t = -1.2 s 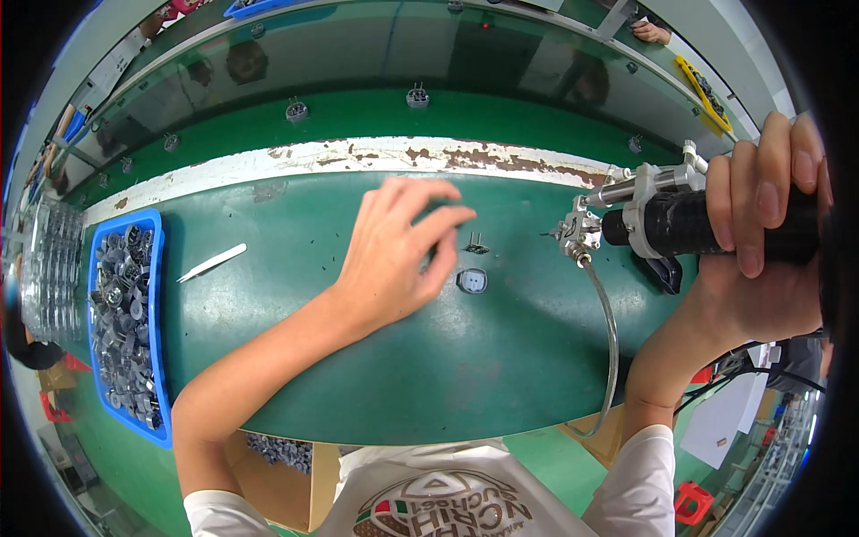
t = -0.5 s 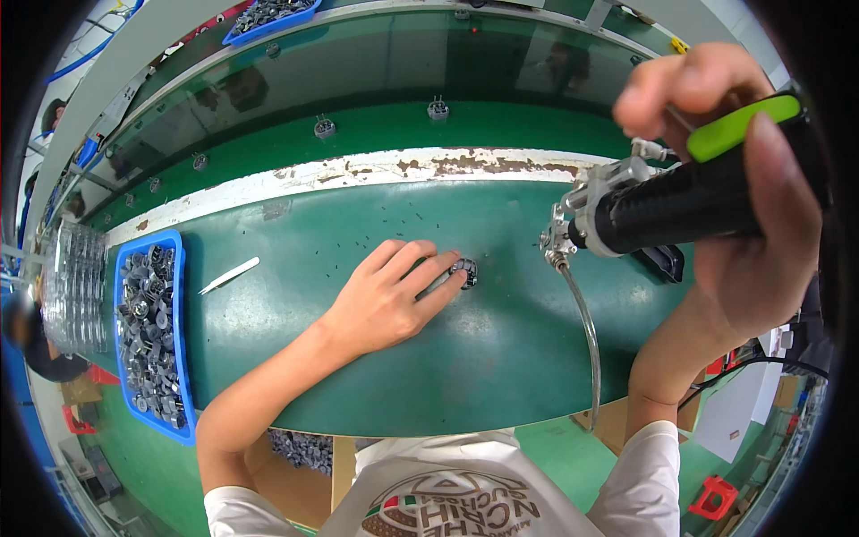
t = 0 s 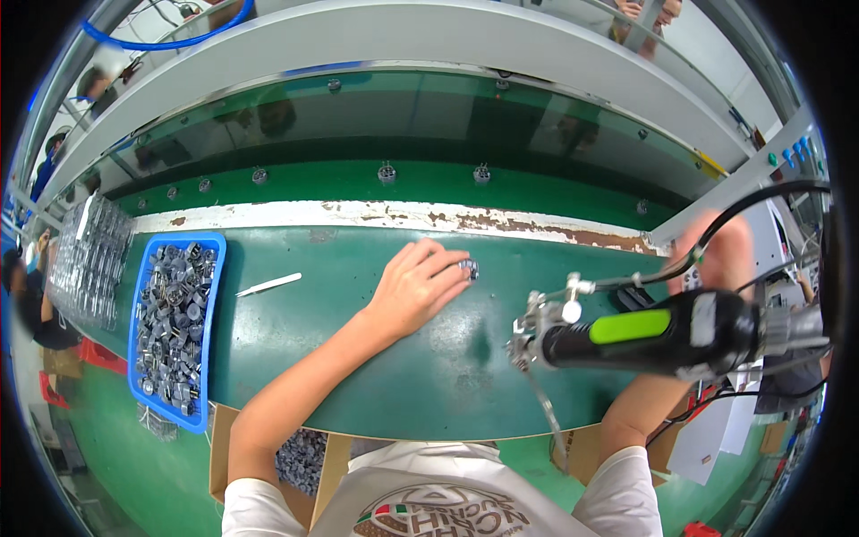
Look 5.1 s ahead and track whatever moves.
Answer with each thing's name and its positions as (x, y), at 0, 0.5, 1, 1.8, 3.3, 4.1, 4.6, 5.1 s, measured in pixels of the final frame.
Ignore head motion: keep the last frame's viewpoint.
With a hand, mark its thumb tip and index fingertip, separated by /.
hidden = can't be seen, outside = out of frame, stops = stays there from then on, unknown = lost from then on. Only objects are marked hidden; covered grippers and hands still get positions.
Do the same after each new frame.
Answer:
black electric screwdriver with green lever: (631, 340) (631, 340) (631, 340) (631, 340) (570, 328) (586, 306) (576, 308) (586, 326)
small gray plug housing: (468, 271) (462, 255) (449, 243) (454, 244) (462, 268) (483, 323) stops
black plug insert with metal prongs: (470, 278) (463, 252) (455, 226) (465, 228) hidden hidden hidden hidden
left hand: (463, 285)/(462, 275) (456, 267)/(455, 251) (454, 257)/(453, 211) (457, 260)/(455, 215) (465, 283)/(462, 276) (475, 338)/(477, 324) stops
right hand: (685, 246)/(657, 231) (470, 247)/(467, 240) (465, 242)/(464, 233) (477, 231)/(476, 223) (535, 298)/(548, 284) (663, 290)/(616, 297) (643, 290)/(607, 296) unknown

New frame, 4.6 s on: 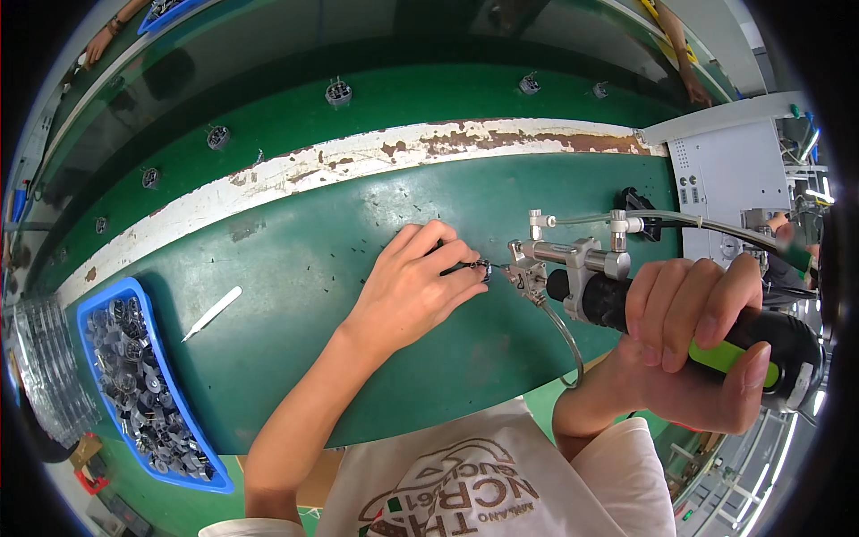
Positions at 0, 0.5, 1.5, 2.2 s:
black electric screwdriver with green lever: (654, 315) (657, 328) (663, 350) (640, 351)

